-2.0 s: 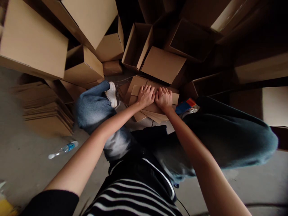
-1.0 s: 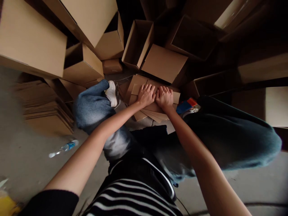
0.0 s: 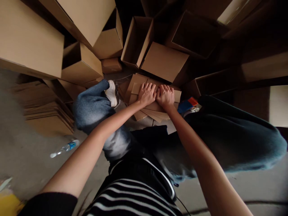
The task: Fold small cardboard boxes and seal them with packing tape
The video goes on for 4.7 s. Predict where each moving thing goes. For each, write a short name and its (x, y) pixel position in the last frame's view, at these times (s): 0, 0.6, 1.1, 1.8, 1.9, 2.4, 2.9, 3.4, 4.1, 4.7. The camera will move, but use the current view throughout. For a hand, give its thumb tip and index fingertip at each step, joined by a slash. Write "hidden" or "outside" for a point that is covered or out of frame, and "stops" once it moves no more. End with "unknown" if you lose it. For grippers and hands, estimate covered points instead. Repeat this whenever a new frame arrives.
left hand: (155, 91)/(155, 88) (155, 92)/(155, 88) (154, 94)/(154, 87) (153, 82)/(155, 79) (152, 85)/(154, 83) (151, 86)/(151, 85) (152, 86)/(152, 87) stops
right hand: (158, 90)/(157, 91) (158, 90)/(156, 90) (157, 89)/(155, 88) (160, 88)/(159, 88) (160, 88)/(159, 88) (158, 88)/(158, 84) (157, 91)/(157, 88) stops

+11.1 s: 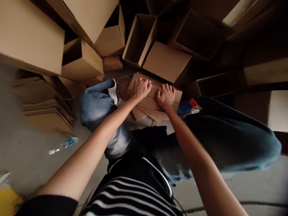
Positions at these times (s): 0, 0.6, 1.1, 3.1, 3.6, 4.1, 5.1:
blue and orange tape dispenser: (187, 106) (187, 106) (187, 106) (187, 105) hidden hidden (166, 88)
left hand: (150, 81)/(149, 84) (149, 81)/(149, 84) (148, 80)/(150, 75) (160, 99)/(157, 86) (159, 99)/(158, 88) (158, 99)/(157, 88) (145, 101)/(148, 93)
right hand: (159, 88)/(158, 89) (179, 85)/(179, 84) (177, 87)/(176, 88) (181, 100)/(186, 102) unknown

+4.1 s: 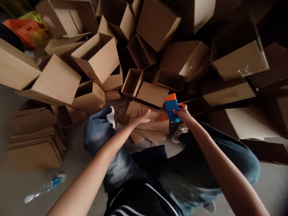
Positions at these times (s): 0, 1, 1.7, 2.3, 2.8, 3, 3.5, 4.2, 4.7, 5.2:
blue and orange tape dispenser: hidden (157, 111) (154, 115) (148, 118) (148, 116) stops
left hand: (153, 120)/(151, 112) (142, 122)/(144, 116) (136, 135)/(141, 123) (136, 129)/(139, 124) (136, 132)/(139, 123) (136, 132)/(138, 124) (135, 132)/(137, 125) (136, 115)/(142, 117) (135, 111)/(141, 114) (135, 108)/(142, 112)

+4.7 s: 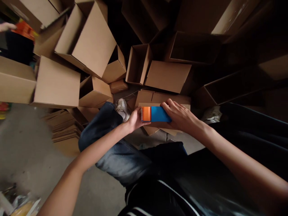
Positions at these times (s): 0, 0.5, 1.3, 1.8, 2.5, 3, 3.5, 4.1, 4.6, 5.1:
left hand: (141, 106)/(150, 108) (141, 104)/(151, 106) (142, 105)/(149, 109) (142, 107)/(144, 111) (141, 109)/(143, 111) (143, 110)/(143, 111) (143, 108)/(143, 111) (142, 108)/(143, 110) (143, 108)/(147, 111) (138, 107)/(140, 111)
right hand: (161, 117)/(162, 108) (169, 115)/(163, 107) (171, 115)/(164, 108) (170, 114)/(164, 108) (162, 119)/(159, 105) (164, 121)/(161, 111) (163, 121)/(161, 111) (163, 122)/(161, 110) (161, 122)/(161, 110) (159, 122)/(162, 112)

